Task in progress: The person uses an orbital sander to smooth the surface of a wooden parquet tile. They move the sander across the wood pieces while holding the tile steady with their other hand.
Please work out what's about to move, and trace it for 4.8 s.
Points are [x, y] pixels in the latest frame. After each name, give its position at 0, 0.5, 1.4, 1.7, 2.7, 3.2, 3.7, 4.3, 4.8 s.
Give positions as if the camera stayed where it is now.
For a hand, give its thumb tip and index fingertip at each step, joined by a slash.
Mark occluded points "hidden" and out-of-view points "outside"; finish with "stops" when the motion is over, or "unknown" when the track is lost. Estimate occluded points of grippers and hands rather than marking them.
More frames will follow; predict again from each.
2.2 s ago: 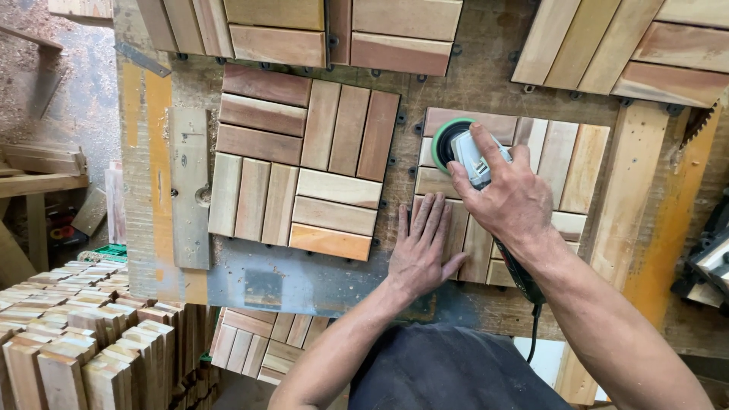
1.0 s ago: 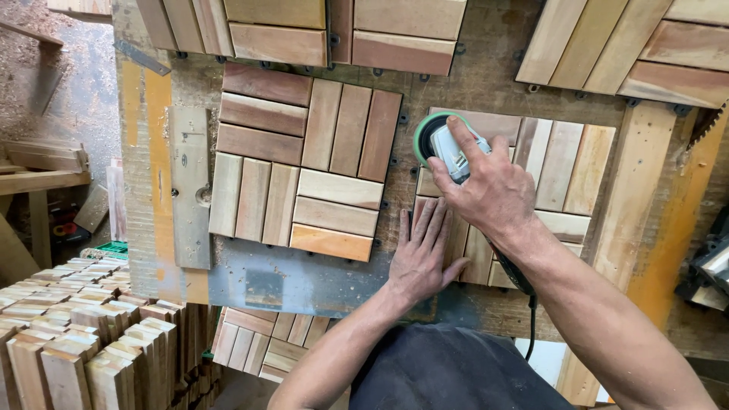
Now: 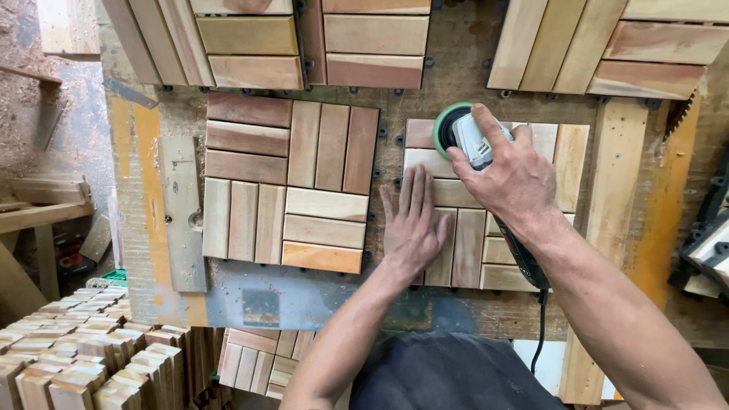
corded orbital sander with green pad: [486, 172] [536, 176] [604, 197] [577, 191] [475, 166] [441, 162] [504, 168] [608, 186] [647, 204]
left hand: [450, 213]/[431, 176] [469, 189]/[436, 119] [507, 215]/[504, 144] [497, 187]/[480, 126] [448, 244]/[419, 202] [445, 261]/[420, 219] [453, 240]/[420, 197] [471, 182]/[440, 114] [469, 182]/[438, 115]
right hand: [451, 152]/[478, 107] [505, 150]/[538, 113] [587, 153]/[629, 121] [550, 153]/[593, 114] [437, 141]/[465, 98] [400, 147]/[420, 100] [453, 122]/[476, 83] [565, 127]/[586, 97] [615, 143]/[643, 116]

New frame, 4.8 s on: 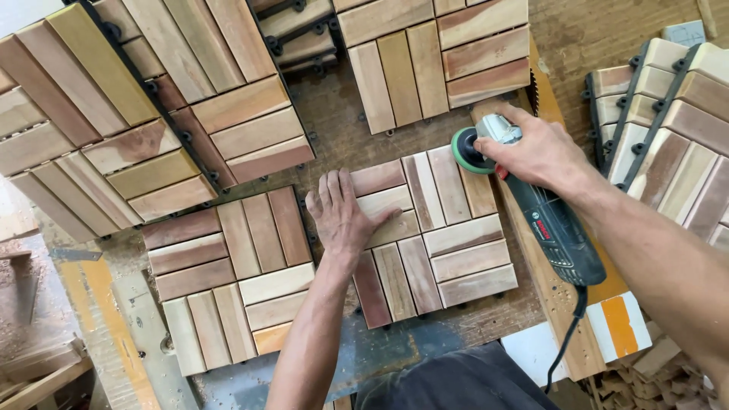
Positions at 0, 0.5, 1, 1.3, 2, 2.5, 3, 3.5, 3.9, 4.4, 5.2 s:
corded orbital sander with green pad: [526, 184] [505, 212] [545, 289] [547, 315] [502, 200] [409, 206] [359, 222] [430, 201] [472, 189] [518, 212] [509, 223]
left hand: [395, 214]/[343, 171] [396, 221]/[339, 183] [444, 209]/[421, 166] [456, 217]/[443, 172] [386, 210]/[351, 175] [335, 240]/[313, 218] [315, 247]/[288, 230] [373, 217]/[343, 191] [384, 203]/[354, 175] stops
right hand: [473, 149]/[494, 115] [469, 192]/[492, 150] [517, 274]/[540, 237] [515, 306]/[539, 266] [468, 183]/[489, 145] [373, 200]/[383, 155] [320, 221]/[320, 179] [397, 190]/[407, 148] [439, 171]/[454, 136] [494, 187]/[505, 161] [479, 211]/[492, 176]

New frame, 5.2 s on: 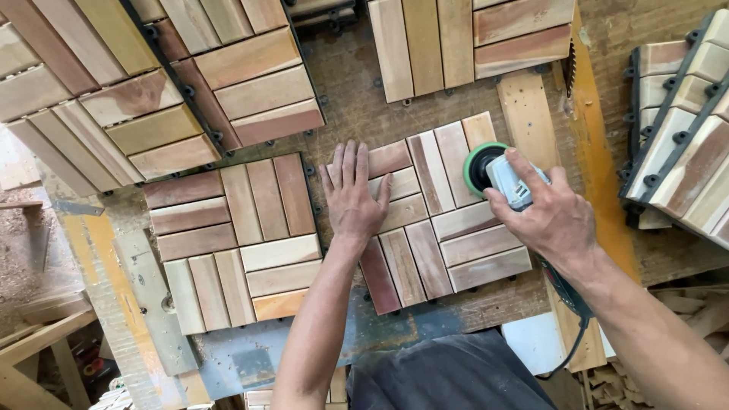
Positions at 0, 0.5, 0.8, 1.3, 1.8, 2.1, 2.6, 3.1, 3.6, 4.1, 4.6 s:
corded orbital sander with green pad: [523, 208] [520, 175] [508, 180] [507, 224] [504, 207] [492, 189] [494, 167] [514, 174] [498, 232] [470, 201] [473, 165]
left hand: [392, 176]/[364, 145] [391, 175]/[364, 145] [390, 175]/[364, 146] [390, 175]/[363, 146] [390, 175]/[364, 146] [390, 176]/[363, 147] [390, 176]/[364, 147] [388, 176]/[363, 147] [376, 173]/[364, 147] stops
right hand: [492, 193]/[510, 157] [488, 156]/[511, 116] [472, 167]/[493, 125] [478, 217]/[487, 177] [474, 199]/[486, 159] [461, 181]/[476, 137] [460, 156]/[479, 113] [481, 163]/[501, 114] [467, 239]/[478, 183] [443, 198]/[447, 153] [443, 159]/[453, 112]

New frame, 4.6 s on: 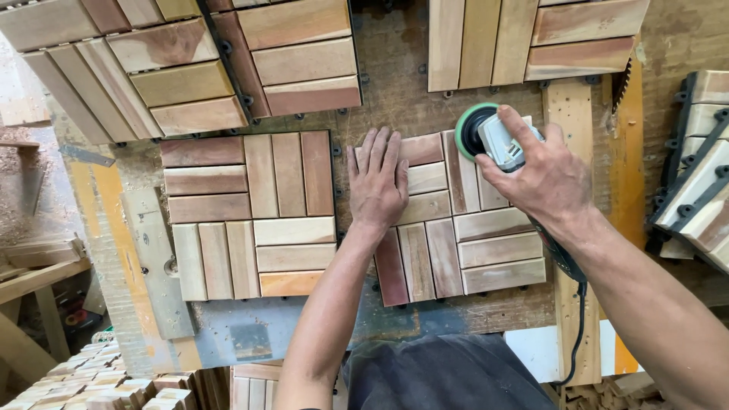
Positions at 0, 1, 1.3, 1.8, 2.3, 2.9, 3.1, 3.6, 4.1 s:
corded orbital sander with green pad: [515, 169] [503, 200] [507, 173] [538, 228] [542, 198] [549, 240] [539, 273] [527, 287] [573, 302]
left hand: [405, 161]/[398, 133] [405, 161]/[397, 134] [405, 162]/[398, 134] [404, 163]/[397, 134] [409, 163]/[399, 134] [473, 178]/[485, 143] [478, 178]/[494, 145] [474, 167]/[483, 137] [469, 167]/[482, 134]
right hand: [483, 158]/[503, 110] [473, 195]/[488, 149] [475, 159]/[497, 114] [506, 228]/[529, 173] [508, 190]/[535, 141] [519, 228]/[542, 190] [511, 263]/[537, 227] [497, 279]/[522, 241] [548, 287]/[579, 255]

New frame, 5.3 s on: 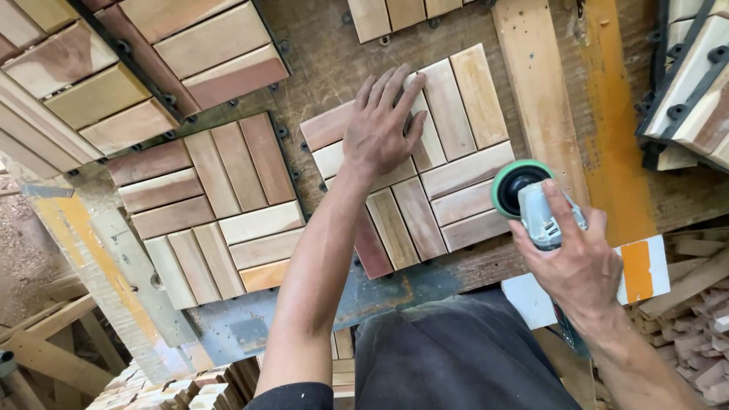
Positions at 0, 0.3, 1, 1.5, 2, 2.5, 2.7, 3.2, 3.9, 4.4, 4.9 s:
corded orbital sander with green pad: [548, 237] [500, 246] [534, 236] [561, 254] [521, 273] [478, 271] [462, 265] [440, 201] [446, 241] [441, 288] [407, 246]
left hand: [424, 112]/[422, 78] [424, 112]/[423, 77] [425, 112]/[423, 78] [423, 113]/[423, 79] [425, 114]/[423, 79] [388, 125]/[365, 86] [362, 133]/[340, 98] [343, 131]/[330, 102] [342, 131]/[333, 102] [341, 131]/[332, 103] [344, 126]/[340, 97]
right hand: [509, 234]/[550, 184] [463, 251]/[485, 202] [495, 240]/[526, 190] [529, 248]/[564, 206] [487, 278]/[512, 231] [448, 279]/[453, 235] [436, 276]/[436, 229] [409, 201]/[412, 157] [419, 247]/[417, 202] [421, 304]/[408, 262] [392, 259]/[376, 219]

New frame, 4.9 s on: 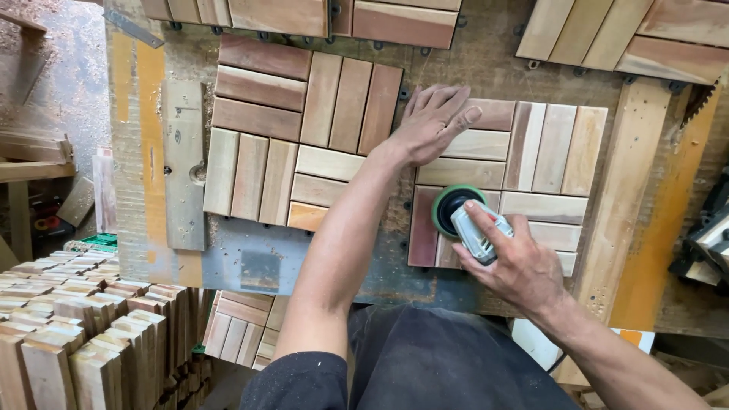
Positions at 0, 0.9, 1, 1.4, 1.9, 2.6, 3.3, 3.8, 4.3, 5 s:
corded orbital sander with green pad: [486, 244] [458, 264] [459, 273] [456, 276] [508, 191] [533, 201] [457, 197] [460, 171] [470, 166] [495, 166]
left hand: [477, 115]/[468, 91] [472, 108]/[468, 94] [472, 109]/[468, 93] [466, 108]/[469, 91] [424, 164]/[424, 118] [478, 286]/[498, 244] [480, 286]/[495, 269] [477, 298]/[502, 265] [474, 298]/[502, 262] [479, 296]/[504, 257]
right hand: [462, 251]/[468, 208] [433, 276]/[433, 234] [435, 282]/[432, 240] [429, 286]/[429, 245] [474, 193]/[497, 138] [502, 191]/[536, 144] [427, 195]/[435, 150] [430, 164]/[445, 119] [439, 155]/[458, 111] [464, 153]/[490, 108]

